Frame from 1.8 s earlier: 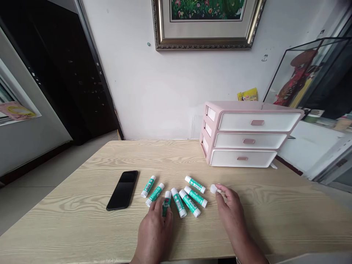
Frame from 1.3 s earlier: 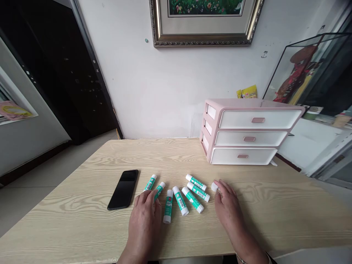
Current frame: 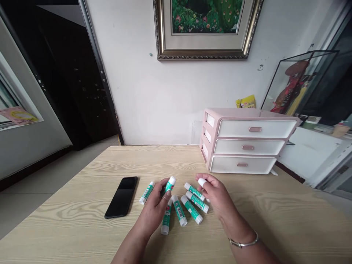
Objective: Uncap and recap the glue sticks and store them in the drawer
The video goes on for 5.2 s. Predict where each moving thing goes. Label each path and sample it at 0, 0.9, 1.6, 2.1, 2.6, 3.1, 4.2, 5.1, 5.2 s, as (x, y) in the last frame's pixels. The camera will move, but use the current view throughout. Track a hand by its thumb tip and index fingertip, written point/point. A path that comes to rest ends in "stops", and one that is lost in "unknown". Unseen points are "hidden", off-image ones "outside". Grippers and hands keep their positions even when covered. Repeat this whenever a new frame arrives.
green and white glue stick: (169, 186) (175, 194) (169, 196) (164, 199) (168, 197) (171, 198) (160, 203) stops
green and white glue stick: (147, 193) (147, 193) (147, 193) (147, 193) (147, 193) (147, 193) (152, 189) (176, 187) (177, 188)
white glue stick cap: (202, 182) (181, 185) (172, 192) (166, 197) (171, 194) (178, 194) (163, 196) stops
white glue stick cap: (208, 199) (208, 199) (208, 199) (208, 199) (208, 199) (208, 199) (209, 196) (188, 180) (188, 180)
left hand: (171, 190)/(172, 180) (178, 197)/(181, 189) (173, 193)/(173, 205) (166, 193)/(164, 210) (170, 191)/(172, 201) (167, 195)/(171, 191) (153, 196)/(152, 188) (176, 194)/(179, 188) (179, 196)/(181, 189)
right hand: (199, 178)/(195, 175) (185, 182)/(180, 176) (175, 201)/(170, 185) (177, 202)/(175, 186) (173, 204)/(171, 187) (175, 197)/(172, 181) (210, 198)/(206, 197) (190, 182)/(188, 174) (190, 182)/(187, 174)

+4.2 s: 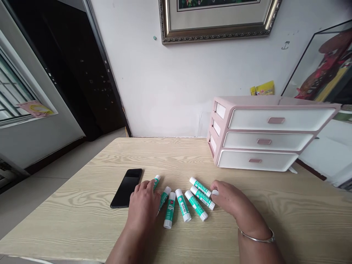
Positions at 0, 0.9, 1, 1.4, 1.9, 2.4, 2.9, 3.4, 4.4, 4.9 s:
green and white glue stick: (156, 183) (179, 183) (180, 184) (178, 191) (175, 192) (170, 192) (165, 196) (169, 191) (175, 179) (180, 186)
white glue stick cap: (215, 193) (193, 176) (193, 176) (185, 184) (179, 188) (170, 190) (165, 192) (169, 188) (170, 179) (187, 186)
left hand: (156, 190)/(156, 182) (180, 191)/(183, 184) (182, 192)/(186, 185) (180, 199)/(183, 194) (180, 199)/(187, 189) (172, 188)/(173, 203) (167, 189)/(172, 202) (170, 186)/(176, 195) (162, 178)/(164, 174) (174, 189)/(176, 183)
right hand: (216, 195)/(212, 194) (195, 179)/(193, 170) (195, 179)/(192, 170) (190, 188)/(185, 176) (186, 194)/(176, 180) (186, 198)/(180, 183) (182, 201)/(176, 189) (178, 201)/(173, 190) (174, 185)/(172, 181) (196, 170)/(197, 167)

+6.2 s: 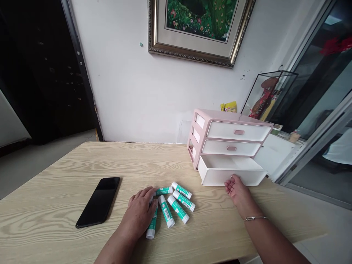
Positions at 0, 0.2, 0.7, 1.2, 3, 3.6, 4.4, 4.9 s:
green and white glue stick: (152, 222) (152, 222) (152, 222) (152, 222) (152, 222) (152, 222) (163, 219) (164, 212)
green and white glue stick: (163, 191) (163, 191) (163, 191) (163, 191) (163, 191) (160, 193) (167, 193) (163, 201)
bunch of three green and white glue sticks: (182, 201) (182, 201) (178, 197) (178, 192) hidden (225, 161) stops
left hand: (155, 198)/(158, 189) (155, 198)/(159, 189) (155, 199)/(159, 189) (155, 200)/(159, 190) (153, 195)/(157, 190) (144, 195)/(145, 200) (155, 213)/(159, 207) (156, 213)/(158, 213)
right hand: (231, 174)/(232, 179) (224, 177)/(227, 182) (179, 212)/(175, 187) (185, 201)/(178, 186) unknown

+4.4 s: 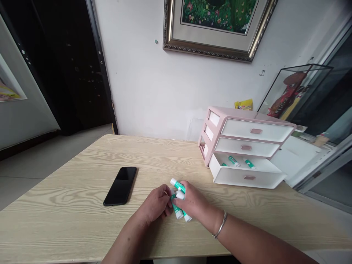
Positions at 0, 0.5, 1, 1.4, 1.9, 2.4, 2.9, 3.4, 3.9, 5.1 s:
green and white glue stick: (177, 208) (177, 202) (192, 185) hidden hidden hidden hidden hidden hidden hidden
green and white glue stick: (179, 186) (175, 193) (183, 180) (221, 153) (223, 158) hidden hidden hidden hidden hidden
white plastic drawer with pink handle: (250, 177) (250, 177) (250, 177) (250, 177) (250, 177) (250, 177) (250, 179) (247, 174) (241, 166) (240, 163)
left hand: (168, 202)/(171, 197) (169, 202)/(171, 202) (163, 192)/(165, 190) (163, 193)/(166, 191) (163, 192)/(165, 191) (162, 192)/(165, 192) (163, 193)/(165, 193) (162, 193)/(165, 195) (161, 194)/(164, 195) (164, 193)/(168, 185)
right hand: (173, 203)/(178, 185) (175, 214)/(177, 196) (195, 186)/(191, 177) (232, 160)/(225, 154) (231, 165)/(225, 160) (231, 159)/(228, 153) (233, 179)/(255, 178) (227, 172)/(247, 169) (224, 165)/(242, 162) (212, 177)/(216, 166)

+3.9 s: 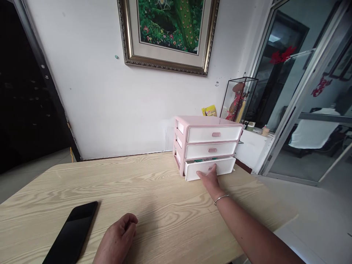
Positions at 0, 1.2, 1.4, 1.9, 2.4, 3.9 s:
left hand: (133, 226)/(137, 226) (134, 225)/(139, 213) (135, 230)/(137, 198) (111, 256)/(103, 178) (105, 241)/(94, 169) (117, 214)/(111, 170)
right hand: (198, 170)/(213, 163) (187, 186)/(190, 173) (177, 206)/(172, 182) (176, 203)/(168, 158) (177, 192)/(176, 151) (172, 184)/(173, 156)

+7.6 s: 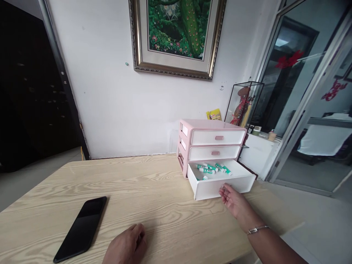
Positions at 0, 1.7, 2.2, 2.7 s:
left hand: (141, 236)/(142, 244) (142, 237)/(142, 246) (142, 235)/(142, 243) (140, 231)/(143, 234)

